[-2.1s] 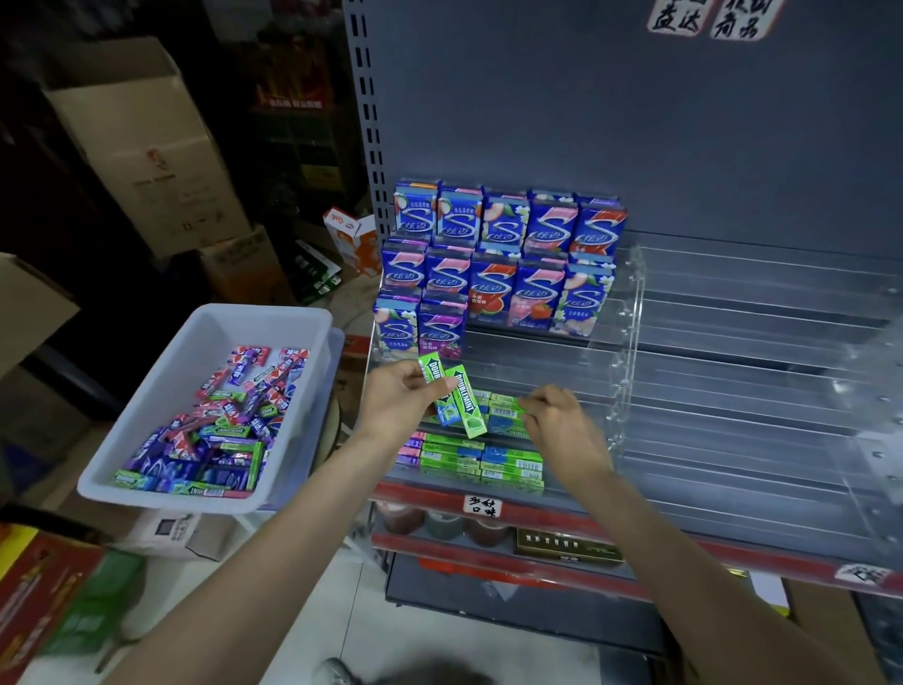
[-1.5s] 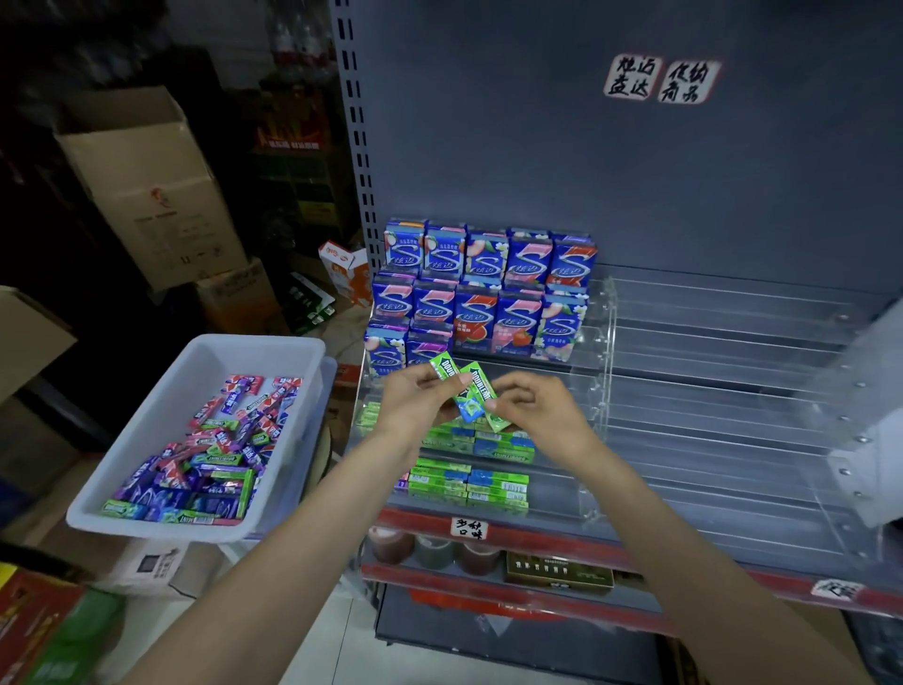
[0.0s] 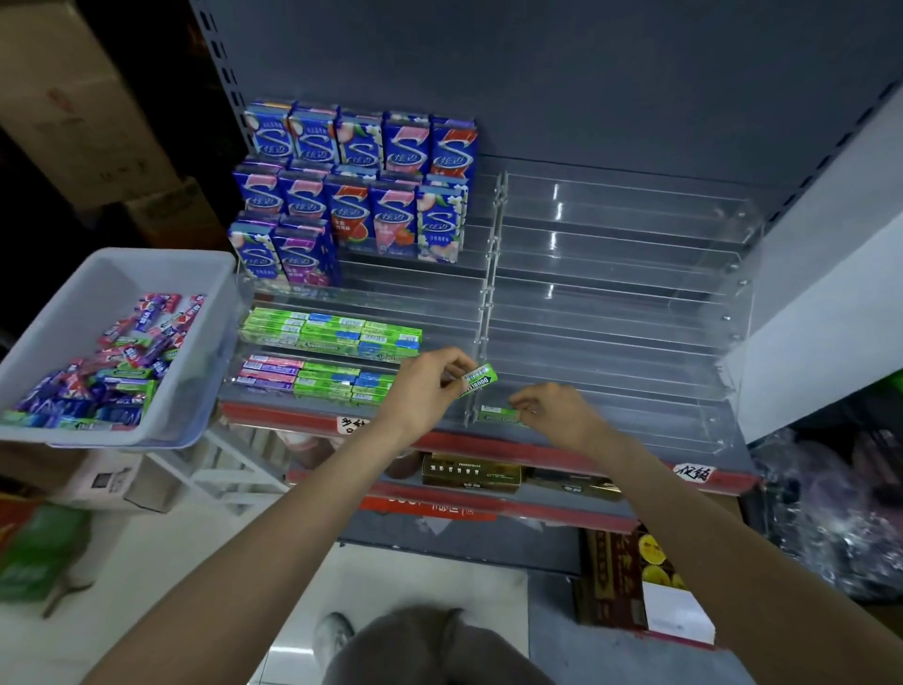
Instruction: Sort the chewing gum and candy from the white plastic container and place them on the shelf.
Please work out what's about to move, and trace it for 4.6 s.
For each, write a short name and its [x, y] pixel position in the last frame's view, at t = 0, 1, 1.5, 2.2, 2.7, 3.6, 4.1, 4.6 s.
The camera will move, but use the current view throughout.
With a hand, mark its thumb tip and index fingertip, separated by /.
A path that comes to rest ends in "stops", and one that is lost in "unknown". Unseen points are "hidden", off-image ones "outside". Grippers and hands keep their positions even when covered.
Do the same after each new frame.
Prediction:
green and blue gum stick pack: [476, 380] [512, 400] [505, 408] [489, 402] stops
light blue gum box: hidden hidden hidden hidden hidden [199, 320] [168, 329] [160, 331]
left hand: [464, 380]/[476, 367] [471, 375]/[471, 341] [460, 377]/[462, 336] [400, 338]/[400, 311] [121, 329]/[130, 325] [133, 354]/[141, 326] [133, 351]/[143, 330] [136, 351]/[145, 336]
right hand: [521, 410]/[509, 398] [538, 401]/[525, 392] [500, 417]/[497, 395] [461, 351]/[457, 347] [159, 316]/[158, 317] [190, 338]/[199, 313] [159, 338]/[184, 333] [158, 326]/[175, 322]

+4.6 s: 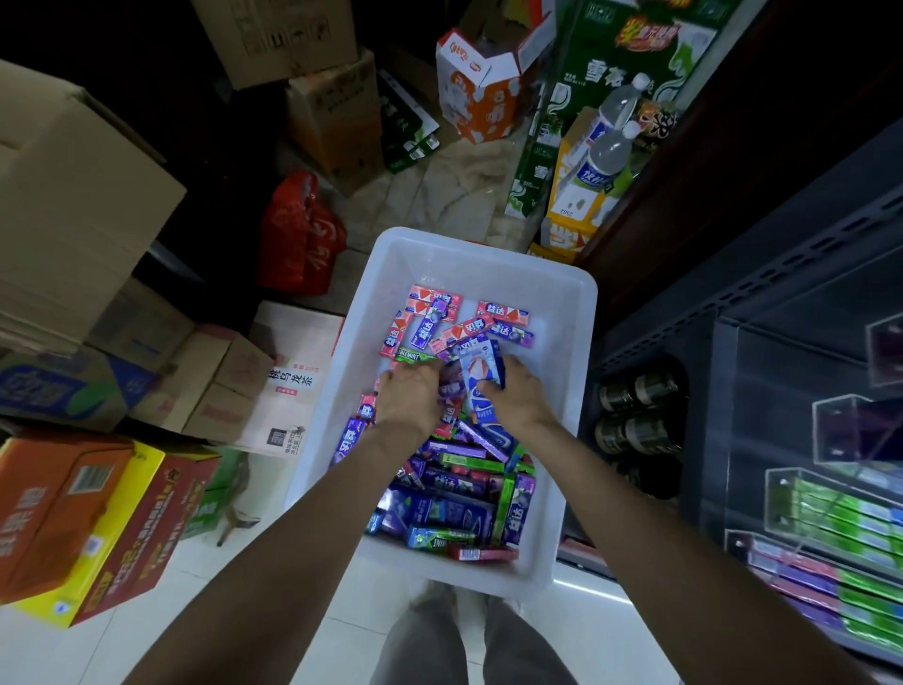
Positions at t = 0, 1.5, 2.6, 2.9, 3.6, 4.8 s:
light blue gum box: [481, 379] [515, 388] outside outside outside outside
purple gum stick pack: hidden [479, 390] outside outside outside outside
left hand: [442, 397]/[443, 368] [478, 400]/[460, 401] outside outside outside outside
right hand: [487, 376]/[494, 363] [522, 391]/[529, 387] outside outside outside outside

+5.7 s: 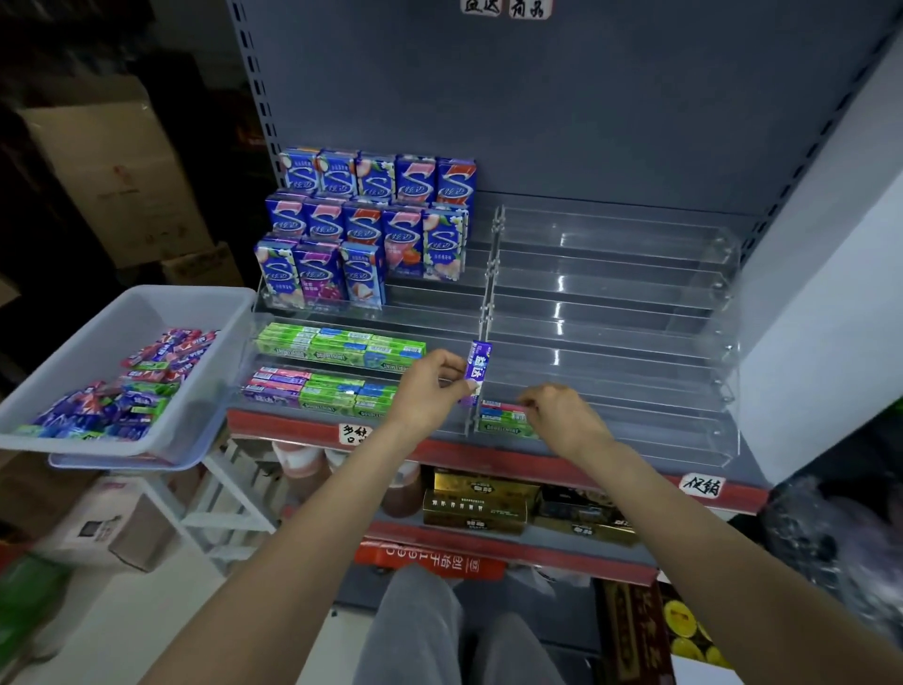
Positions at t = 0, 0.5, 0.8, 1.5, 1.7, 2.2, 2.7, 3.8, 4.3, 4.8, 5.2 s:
purple gum stick pack: [477, 367] [512, 370] [521, 392] [506, 401] stops
dark blue gum box: hidden hidden hidden hidden hidden hidden hidden [116, 424] [108, 421] [103, 380] [106, 284]
dark blue gum box: hidden hidden hidden hidden hidden hidden hidden [73, 423] [71, 421] [77, 398] [77, 299]
left hand: [475, 382]/[468, 368] [515, 372]/[502, 340] [481, 408]/[476, 338] [482, 413]/[475, 338] [482, 413]/[476, 338] [439, 396]/[439, 362] [204, 364]/[209, 354] [68, 423]/[86, 408] [61, 423]/[86, 402] [60, 407]/[73, 394] [69, 292]/[64, 295]
right hand: [536, 407]/[521, 401] [530, 391]/[529, 378] [545, 397]/[535, 383] [551, 423]/[529, 399] [536, 424]/[524, 408] [488, 390]/[490, 376] [262, 338]/[262, 341] [126, 434]/[142, 419] [124, 435]/[143, 417] [119, 389]/[135, 381] [138, 292]/[139, 282]

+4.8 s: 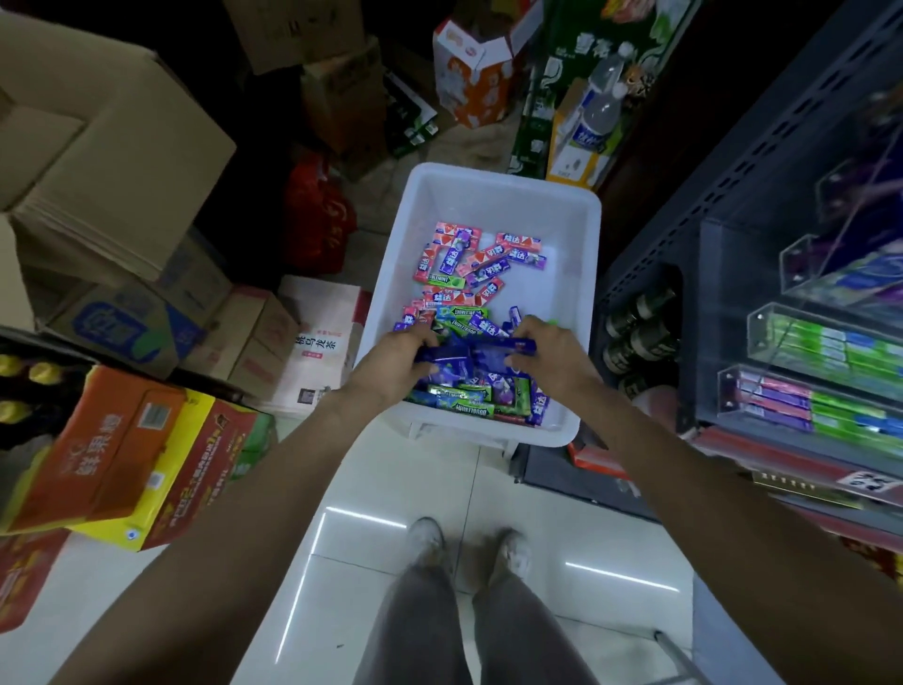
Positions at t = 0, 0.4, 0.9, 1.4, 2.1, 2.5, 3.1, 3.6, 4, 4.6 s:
dark blue gum box: [501, 347] [628, 265] outside outside outside outside stops
dark blue gum box: [444, 353] [529, 260] outside outside outside outside outside outside outside outside
left hand: [432, 364]/[433, 345] [525, 247]/[508, 247] outside outside outside outside outside outside outside [726, 241]/[714, 218]
right hand: [508, 355]/[516, 341] [642, 265]/[646, 250] outside outside outside outside outside outside outside [834, 245]/[805, 209]

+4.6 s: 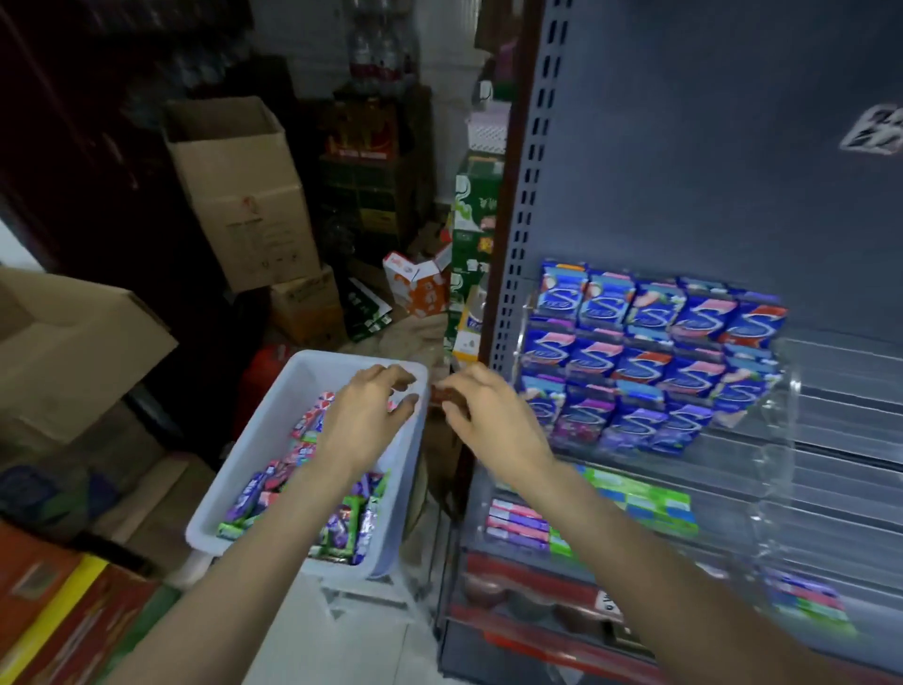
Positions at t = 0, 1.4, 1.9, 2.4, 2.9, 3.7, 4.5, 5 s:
purple gum stick pack: hidden [351, 466] [346, 469] [338, 450] [481, 414] outside outside [899, 644]
purple gum stick pack: [367, 525] [350, 521] [316, 478] [291, 439] [426, 395] [847, 536] [889, 558] [902, 564]
green gum stick pack: hidden hidden hidden [317, 439] [452, 395] [843, 536] [878, 556] [894, 563]
left hand: [410, 396]/[407, 382] [357, 504]/[357, 492] [312, 464]/[313, 459] [284, 426]/[291, 423] [417, 382]/[420, 379] [793, 497]/[800, 491] [836, 516]/[828, 504] [845, 520]/[848, 510]
right hand: [447, 396]/[439, 374] [375, 521]/[394, 468] [337, 498]/[351, 450] [316, 455]/[324, 430] [494, 423]/[484, 413] outside outside/[896, 619] [900, 632]/[865, 615]

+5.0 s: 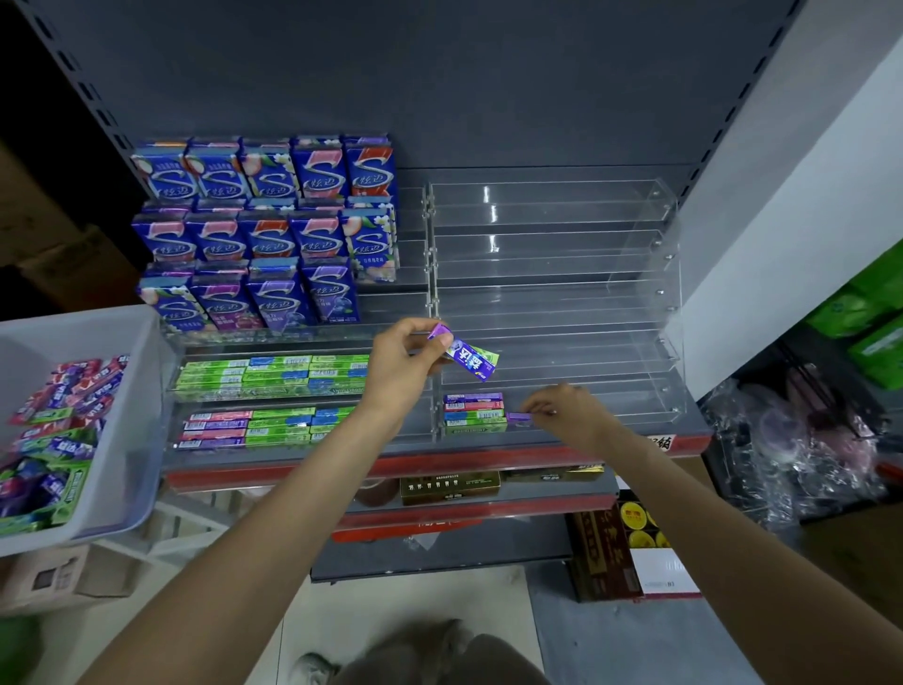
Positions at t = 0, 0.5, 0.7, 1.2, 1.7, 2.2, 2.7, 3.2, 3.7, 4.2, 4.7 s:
purple gum stick pack: [464, 353] [461, 359] [466, 360] [521, 348] [537, 393] [521, 415] [520, 412] [529, 412] [529, 412] [529, 412] hidden
green gum stick pack: [483, 356] [479, 362] [485, 364] [489, 363] [478, 369] [482, 368] [480, 370] [543, 379] [524, 403] [518, 404] [532, 398]
left hand: [447, 332]/[446, 323] [442, 336]/[441, 327] [447, 338]/[447, 331] [477, 359]/[476, 339] [462, 363]/[461, 345] [465, 364]/[465, 348] [464, 365]/[465, 348] [503, 402]/[500, 367] [461, 420]/[497, 390] [472, 420]/[498, 391] [366, 352]/[367, 337]
right hand: [537, 411]/[522, 408] [519, 413]/[512, 405] [516, 368]/[506, 363] [521, 357]/[522, 352] [539, 395]/[541, 386] [535, 404]/[515, 402] [530, 395]/[518, 393] [555, 382]/[550, 372] [552, 405]/[531, 392] [518, 421]/[512, 389] [408, 356]/[405, 338]

